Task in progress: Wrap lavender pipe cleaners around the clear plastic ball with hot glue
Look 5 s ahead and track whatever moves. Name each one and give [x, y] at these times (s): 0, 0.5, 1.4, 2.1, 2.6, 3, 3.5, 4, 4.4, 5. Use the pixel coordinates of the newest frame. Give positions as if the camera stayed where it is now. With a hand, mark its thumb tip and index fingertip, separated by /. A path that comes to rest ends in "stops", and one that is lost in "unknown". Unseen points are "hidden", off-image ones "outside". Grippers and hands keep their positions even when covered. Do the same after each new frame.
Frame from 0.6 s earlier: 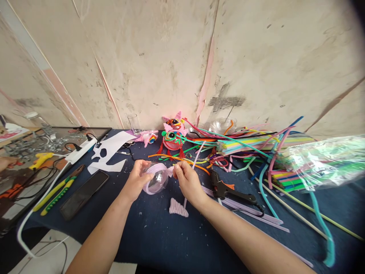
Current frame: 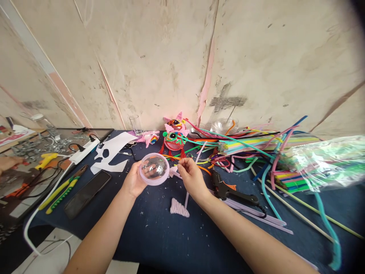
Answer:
left hand: [143, 161]/[149, 161] [147, 162]/[154, 163] [146, 161]/[156, 161] [146, 161]/[156, 161] [147, 162]/[156, 162] [148, 161]/[158, 161] [143, 162]/[156, 159] [143, 162]/[155, 159] [143, 161]/[150, 160] [144, 161]/[149, 159]
right hand: [177, 163]/[179, 166] [166, 173]/[169, 164] [179, 170]/[178, 170] [176, 168]/[173, 170] [169, 178]/[162, 174] [169, 179]/[162, 174] [173, 165]/[177, 173] [172, 165]/[175, 175] [166, 174]/[171, 162] [167, 179]/[168, 161]

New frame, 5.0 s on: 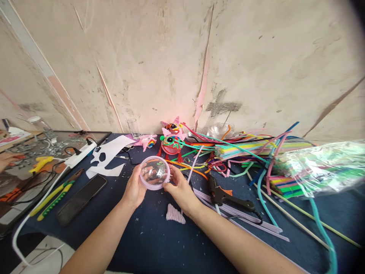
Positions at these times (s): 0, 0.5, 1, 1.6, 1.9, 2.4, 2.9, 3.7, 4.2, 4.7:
clear plastic ball with lavender pipe cleaner band: [155, 173] [156, 173] [157, 173] [147, 168] [147, 168] [149, 168] [158, 176] [160, 182] [162, 182] [164, 180]
left hand: [141, 165]/[146, 164] [143, 166]/[146, 165] [143, 166]/[147, 166] [138, 165]/[150, 163] [139, 165]/[150, 163] [137, 162]/[142, 163] [151, 173]/[148, 165] [157, 184]/[152, 170] [156, 179]/[155, 169] [151, 175]/[156, 168]
right hand: [163, 184]/[164, 166] [161, 185]/[164, 165] [158, 184]/[166, 163] [172, 174]/[173, 177] [169, 171]/[173, 178] [185, 155]/[184, 167] [205, 171]/[208, 176] [168, 189]/[157, 182] [171, 188]/[158, 183] [176, 172]/[178, 172]

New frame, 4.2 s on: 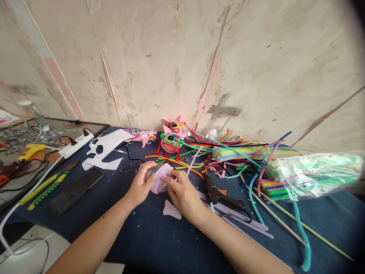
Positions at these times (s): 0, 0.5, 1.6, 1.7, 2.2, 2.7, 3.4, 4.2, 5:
clear plastic ball with lavender pipe cleaner band: [160, 178] [162, 177] [150, 178] [150, 178] [150, 178] [150, 178] [151, 179] [166, 177] [166, 175]
left hand: [156, 175]/[156, 165] [152, 170]/[157, 164] [163, 198]/[164, 193] [167, 214]/[169, 209] outside outside [145, 199]/[132, 176] [166, 195]/[161, 169] [164, 185]/[163, 166]
right hand: [170, 185]/[159, 179] [178, 169]/[178, 169] [169, 207]/[165, 209] [176, 226]/[170, 231] outside outside [219, 249]/[219, 224] [167, 187]/[170, 171] [169, 185]/[171, 170]

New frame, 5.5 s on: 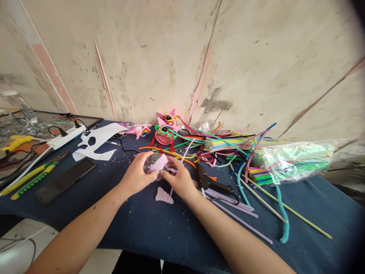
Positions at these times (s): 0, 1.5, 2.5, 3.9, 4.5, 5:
left hand: [153, 171]/[154, 154] [148, 160]/[152, 154] [120, 144]/[127, 150] [153, 161]/[150, 154] [152, 169]/[148, 148] [149, 172]/[144, 146]
right hand: [162, 171]/[164, 157] [161, 167]/[165, 154] [160, 167]/[164, 154] [159, 168]/[164, 155] [160, 173]/[167, 151] [161, 176]/[172, 153]

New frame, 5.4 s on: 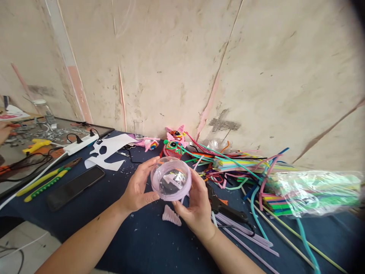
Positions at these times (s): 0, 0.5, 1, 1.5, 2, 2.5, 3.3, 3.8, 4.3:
left hand: [159, 196]/[156, 160] [160, 206]/[156, 165] [163, 205]/[157, 165] [162, 206]/[159, 163] [162, 190]/[162, 165] [160, 188]/[165, 165] [158, 187]/[165, 164] [157, 189]/[164, 164] [160, 191]/[165, 169]
right hand: [172, 197]/[190, 172] [178, 202]/[196, 174] [176, 201]/[196, 175] [176, 199]/[195, 174] [186, 175]/[182, 174] [185, 175]/[178, 178] [185, 176]/[175, 179] [184, 176]/[176, 179] [187, 176]/[175, 177]

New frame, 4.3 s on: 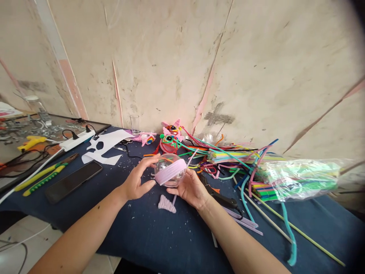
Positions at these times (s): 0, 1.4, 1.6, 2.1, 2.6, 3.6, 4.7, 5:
clear plastic ball with lavender pipe cleaner band: [170, 170] [165, 172] [165, 173] [164, 174] [163, 173] [158, 169] [154, 162] [153, 160]
black hot glue gun: [216, 196] [216, 196] [216, 196] [216, 196] [216, 196] [211, 188] [221, 173] [244, 168]
left hand: [155, 182]/[160, 161] [159, 182]/[161, 160] [160, 182]/[161, 160] [161, 181]/[159, 162] [162, 180]/[158, 162] [157, 165]/[155, 158] [151, 160]/[148, 155] [148, 157]/[147, 153]
right hand: [181, 167]/[170, 169] [168, 182]/[177, 160] [168, 183]/[176, 161] [175, 172]/[176, 162] [175, 172]/[175, 163] [218, 193]/[212, 186] [213, 168]/[209, 176] [235, 169]/[228, 171]

